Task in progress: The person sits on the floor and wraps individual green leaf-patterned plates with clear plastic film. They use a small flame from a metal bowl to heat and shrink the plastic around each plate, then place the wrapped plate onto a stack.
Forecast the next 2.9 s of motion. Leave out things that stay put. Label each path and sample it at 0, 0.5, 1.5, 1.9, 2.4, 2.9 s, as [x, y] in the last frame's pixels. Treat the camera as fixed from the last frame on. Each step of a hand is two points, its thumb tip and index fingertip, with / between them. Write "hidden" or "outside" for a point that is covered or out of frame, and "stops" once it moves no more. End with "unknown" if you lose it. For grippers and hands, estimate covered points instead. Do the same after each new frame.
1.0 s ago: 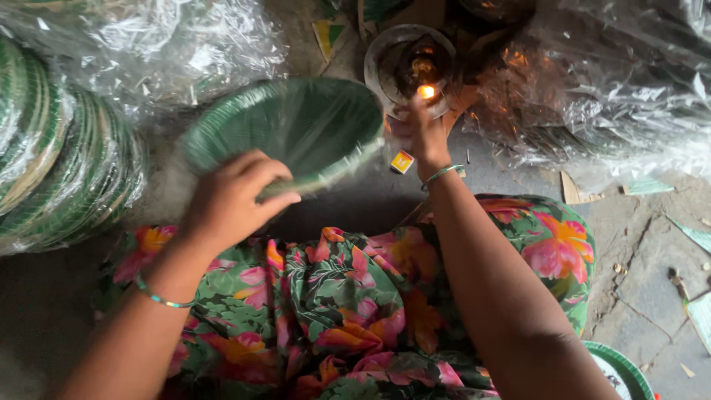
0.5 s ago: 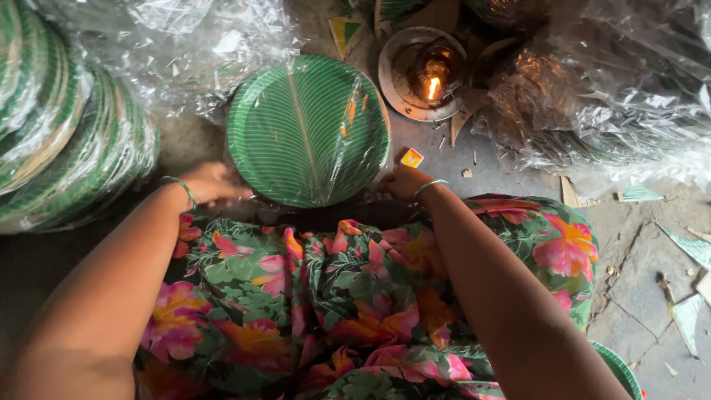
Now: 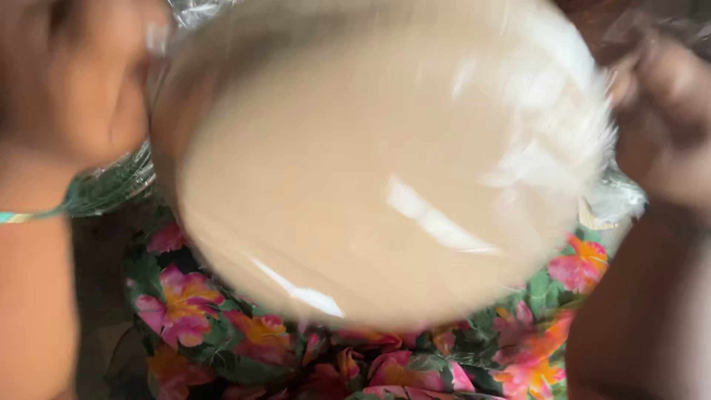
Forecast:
plastic-wrapped green leaf-patterned plates: [378, 161] [358, 125] [352, 155] [375, 171] [377, 160] [367, 154]
left hand: [144, 43]/[147, 44] [263, 54]/[264, 51] [292, 61]/[292, 61] [393, 96]/[386, 98] [331, 152]/[311, 140] [317, 133]/[301, 85]
right hand: [598, 59]/[573, 38] [469, 103]/[469, 108] [415, 135]/[409, 126] [399, 123]/[398, 117] [453, 105]/[449, 113] [441, 144]/[446, 135]

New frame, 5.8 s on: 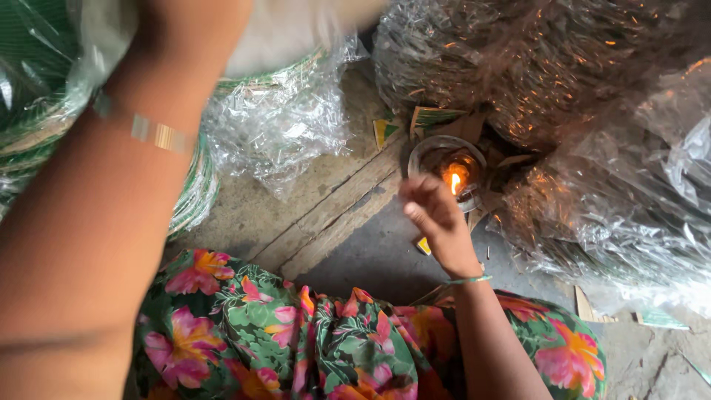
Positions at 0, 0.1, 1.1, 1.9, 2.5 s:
plastic-wrapped green leaf-patterned plates: hidden [365, 126] [351, 212] [403, 301] [361, 217]
right hand: [411, 210]/[413, 189] [452, 193]/[449, 166] [375, 260]/[417, 245] [561, 258]/[543, 236] [443, 201]/[455, 193]

